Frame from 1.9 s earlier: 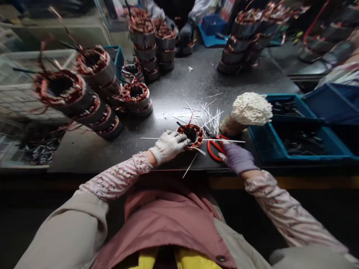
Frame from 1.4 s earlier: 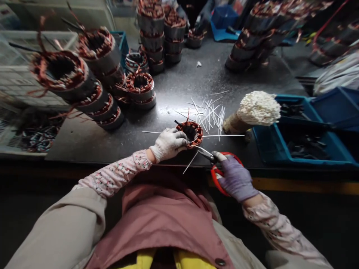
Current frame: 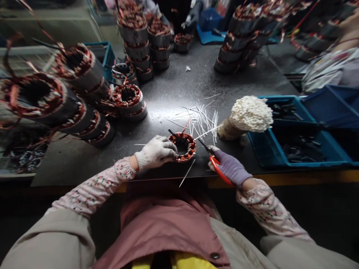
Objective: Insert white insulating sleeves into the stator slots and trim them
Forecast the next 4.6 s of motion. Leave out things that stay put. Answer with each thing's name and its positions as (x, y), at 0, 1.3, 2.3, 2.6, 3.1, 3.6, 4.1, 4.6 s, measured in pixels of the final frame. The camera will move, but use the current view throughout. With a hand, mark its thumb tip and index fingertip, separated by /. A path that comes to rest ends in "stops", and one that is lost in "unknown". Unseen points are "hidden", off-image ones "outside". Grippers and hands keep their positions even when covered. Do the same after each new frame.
copper-wound stator: (182, 147) (138, 78) (124, 82) stops
red-handled scissors: (217, 162) hidden (238, 151) (243, 154) stops
white sleeve offcuts: (201, 122) (201, 122) (204, 124) (205, 126) (200, 127) (192, 137) (171, 134) (158, 141)
left hand: (175, 159)/(174, 158) (147, 110)/(149, 75) (216, 105)/(217, 94) (207, 120)/(212, 111) (197, 129)/(203, 127) (183, 142)/(189, 136) (165, 150)/(165, 127) (153, 157)/(150, 139)

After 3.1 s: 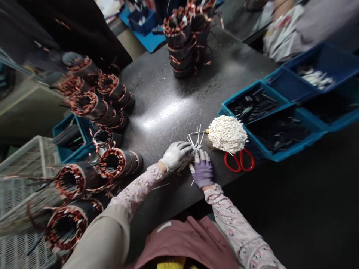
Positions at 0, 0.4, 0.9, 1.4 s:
white sleeve offcuts: (192, 149) (190, 161) (172, 167) (166, 183)
left hand: (190, 155)/(194, 148) (185, 172)/(188, 162) (175, 180)/(164, 162) (170, 200)/(159, 186)
right hand: (190, 162)/(195, 152) (189, 163)/(193, 151) (174, 159)/(171, 150) (171, 176)/(167, 170)

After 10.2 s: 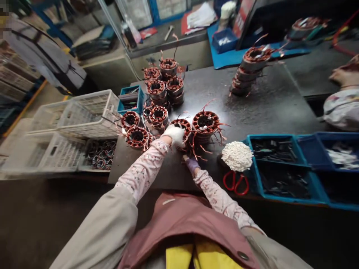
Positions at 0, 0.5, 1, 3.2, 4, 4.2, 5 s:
stack of copper-wound stators: (181, 135) (178, 156) (177, 162) (173, 170) (169, 171) stops
yellow-handled screwdriver: hidden hidden hidden (233, 206) (199, 189) (196, 187) (183, 177)
left hand: (187, 143)/(182, 139) (169, 164)/(171, 164) (160, 164)/(170, 163) (164, 179)/(172, 174) (167, 182)/(171, 173) (169, 182)/(170, 171) (167, 177)/(165, 174)
right hand: (181, 154)/(182, 153) (217, 185)/(213, 180) (282, 160)/(278, 155) (245, 221)/(234, 205) (202, 194)/(198, 183) (199, 193)/(196, 182) (185, 180)/(182, 180)

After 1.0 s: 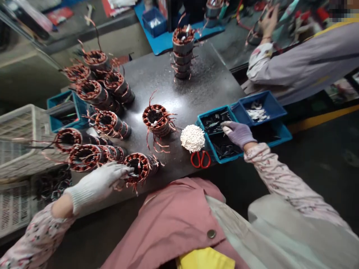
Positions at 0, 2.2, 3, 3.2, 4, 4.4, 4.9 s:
stack of copper-wound stators: (140, 167) (141, 175) (137, 178) (138, 177) (137, 176) (137, 173) (137, 173)
yellow-handled screwdriver: hidden (193, 187) (170, 180) (168, 180) (153, 177) (165, 181) (164, 177)
left hand: (120, 179)/(132, 172) (135, 188)/(142, 178) (138, 190)/(140, 178) (141, 188)/(139, 177) (137, 184)/(135, 182) (142, 187)/(135, 178) (143, 184)/(136, 175)
right hand: (222, 129)/(220, 126) (203, 196)/(195, 185) (173, 185)/(169, 176) (170, 185)/(167, 175) (155, 180)/(154, 179) (167, 183)/(165, 176) (165, 180)/(166, 176)

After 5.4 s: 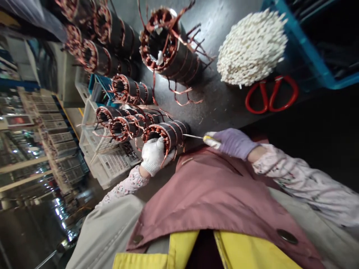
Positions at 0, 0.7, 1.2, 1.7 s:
yellow-handled screwdriver: (204, 138) (200, 131) (182, 131) (208, 133)
right hand: (202, 140)/(203, 138) (200, 134)/(204, 132) (184, 133)/(187, 131) (209, 134)/(210, 134)

